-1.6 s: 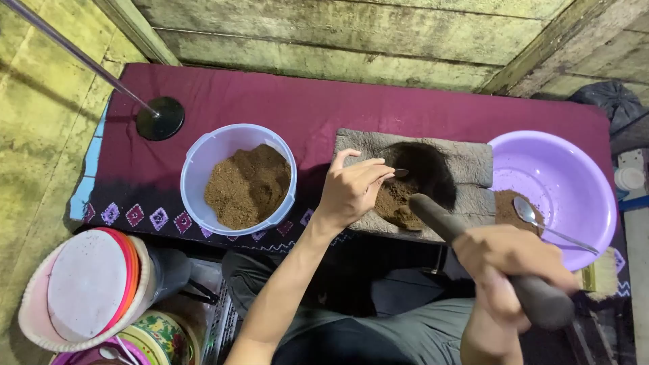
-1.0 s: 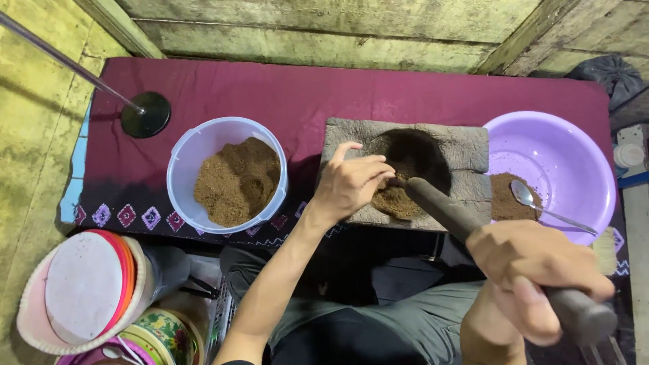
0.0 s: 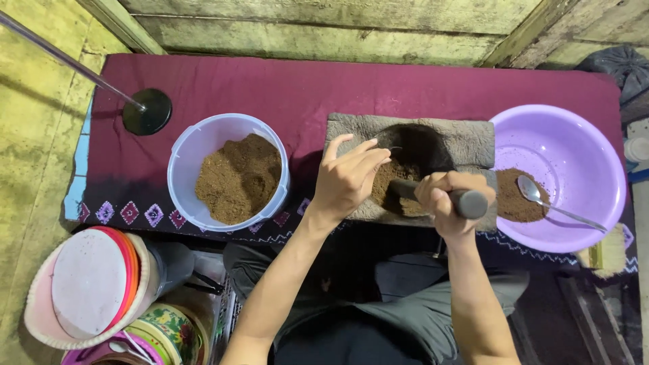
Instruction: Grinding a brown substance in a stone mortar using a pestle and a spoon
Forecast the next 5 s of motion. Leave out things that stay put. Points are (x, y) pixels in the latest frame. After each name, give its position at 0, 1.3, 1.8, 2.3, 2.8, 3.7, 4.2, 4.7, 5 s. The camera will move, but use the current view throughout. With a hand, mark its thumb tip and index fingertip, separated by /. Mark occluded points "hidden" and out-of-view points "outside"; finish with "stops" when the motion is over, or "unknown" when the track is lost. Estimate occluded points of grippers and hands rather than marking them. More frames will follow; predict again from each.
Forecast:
long dark pestle: (428, 196) (415, 201) (481, 242) (454, 213) (420, 191) (490, 236) (445, 206) (422, 196) (486, 244)
small dark metal spoon: (390, 151) (390, 155) (390, 172) (392, 176) (388, 143) (394, 173) (400, 170) (394, 148) (394, 181)
left hand: (378, 157)/(391, 155) (389, 163)/(394, 162) (388, 165)/(392, 166) (388, 168)/(395, 171) (380, 155)/(389, 155) (388, 168)/(397, 166) (375, 165)/(399, 163) (387, 162)/(398, 158) (394, 174)/(394, 174)
right hand: (424, 188)/(427, 206) (404, 207)/(411, 219) (503, 280)/(504, 293) (460, 230)/(471, 233) (414, 187)/(416, 203) (548, 259)/(548, 267) (462, 188)/(484, 224) (418, 193)/(422, 212) (434, 208)/(438, 222)

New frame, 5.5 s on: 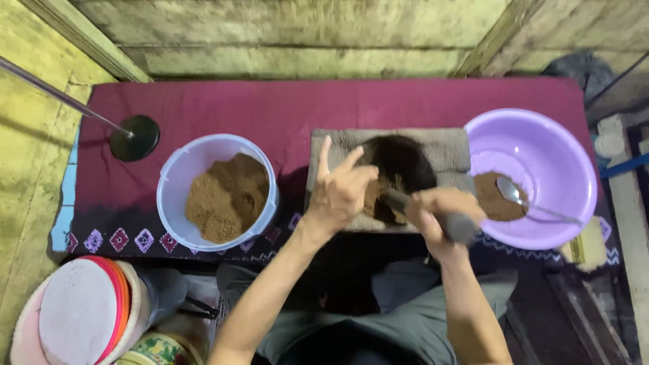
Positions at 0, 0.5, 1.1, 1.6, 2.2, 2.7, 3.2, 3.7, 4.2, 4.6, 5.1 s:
long dark pestle: (419, 211) (416, 202) (422, 207) (437, 196) (411, 203) (412, 197) (412, 176) (412, 188) stops
small dark metal spoon: (373, 174) (377, 161) (358, 162) (358, 162) (357, 189) (351, 192) (365, 179) (371, 168) (376, 168) (380, 168) (382, 178)
left hand: (373, 169)/(376, 169) (371, 166)/(376, 161) (359, 178)/(379, 168) (356, 178)/(378, 169) (346, 192)/(359, 185) (346, 179)/(356, 175) (359, 178)/(368, 171) (364, 166)/(373, 159) (369, 168)/(377, 161) (376, 165)/(384, 160) (372, 178)/(381, 173)
right hand: (418, 208)/(423, 223) (410, 200)/(417, 220) (430, 207)/(430, 224) (457, 195)/(454, 211) (402, 205)/(406, 222) (410, 193)/(414, 212) (405, 162)/(409, 181) (404, 174)/(407, 194) (405, 177)/(408, 197) stops

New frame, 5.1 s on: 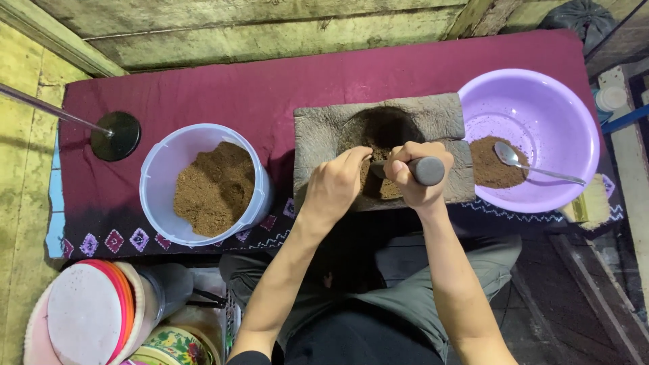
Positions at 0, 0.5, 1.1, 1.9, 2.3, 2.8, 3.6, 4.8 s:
long dark pestle: (399, 170) (399, 171) (421, 190) (442, 201) (433, 198) (428, 195) (416, 203) (395, 175)
small dark metal spoon: (369, 159) (359, 169) (359, 160) (370, 138) (376, 141) (377, 157) (355, 142) (357, 142)
left hand: (359, 161)/(368, 154) (347, 170)/(354, 166) (349, 167)/(359, 153) (364, 139)/(369, 135) (366, 136)/(376, 135) (365, 148)/(377, 144) (344, 154)/(351, 142) (351, 155)/(360, 150)
right hand: (392, 160)/(398, 179) (390, 163)/(398, 181) (431, 200)/(433, 218) (457, 223)/(467, 236) (446, 215)/(457, 230) (437, 210)/(440, 226) (441, 226)/(449, 214) (395, 169)/(399, 192)

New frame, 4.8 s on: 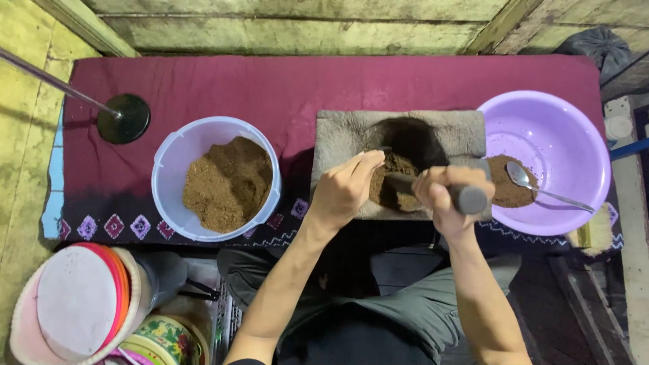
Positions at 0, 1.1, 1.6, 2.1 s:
long dark pestle: (424, 189) (431, 193) (439, 179) (457, 216)
left hand: (375, 162)/(384, 158) (367, 164)/(381, 155) (366, 167)/(379, 153) (358, 171)/(386, 156)
right hand: (426, 184)/(425, 206) (471, 178)/(459, 197) (464, 153)/(466, 177) (428, 199)/(489, 241)

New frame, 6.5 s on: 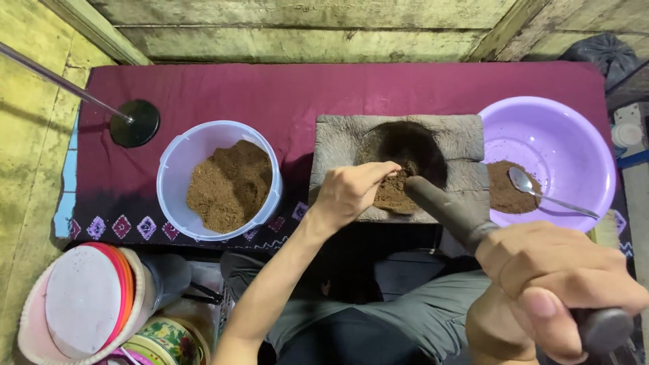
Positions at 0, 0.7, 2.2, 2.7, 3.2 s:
long dark pestle: (482, 235) (494, 239) (460, 234) (490, 222) (453, 210)
right hand: (522, 286)/(536, 305) (530, 300)/(544, 319) (557, 272)/(548, 272) (534, 290)/(550, 300) (424, 191)/(435, 218)

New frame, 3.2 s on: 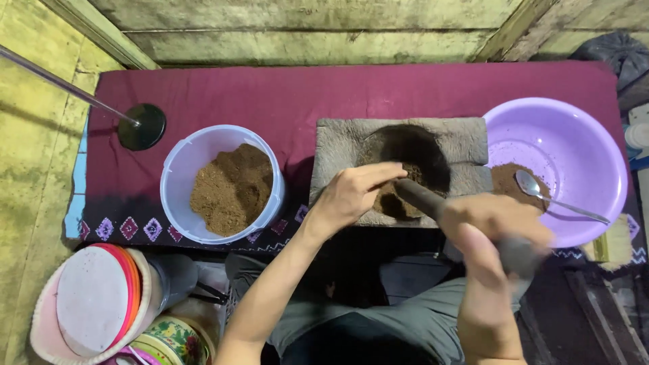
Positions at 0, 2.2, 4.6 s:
long dark pestle: (451, 216) (478, 246) (416, 192)
small dark metal spoon: hidden (389, 178) (387, 153)
left hand: (378, 178)/(407, 165) (383, 180)/(388, 169) (372, 164)/(387, 154)
right hand: (422, 196)/(434, 223) (550, 326)/(542, 342) (421, 179)/(423, 203)

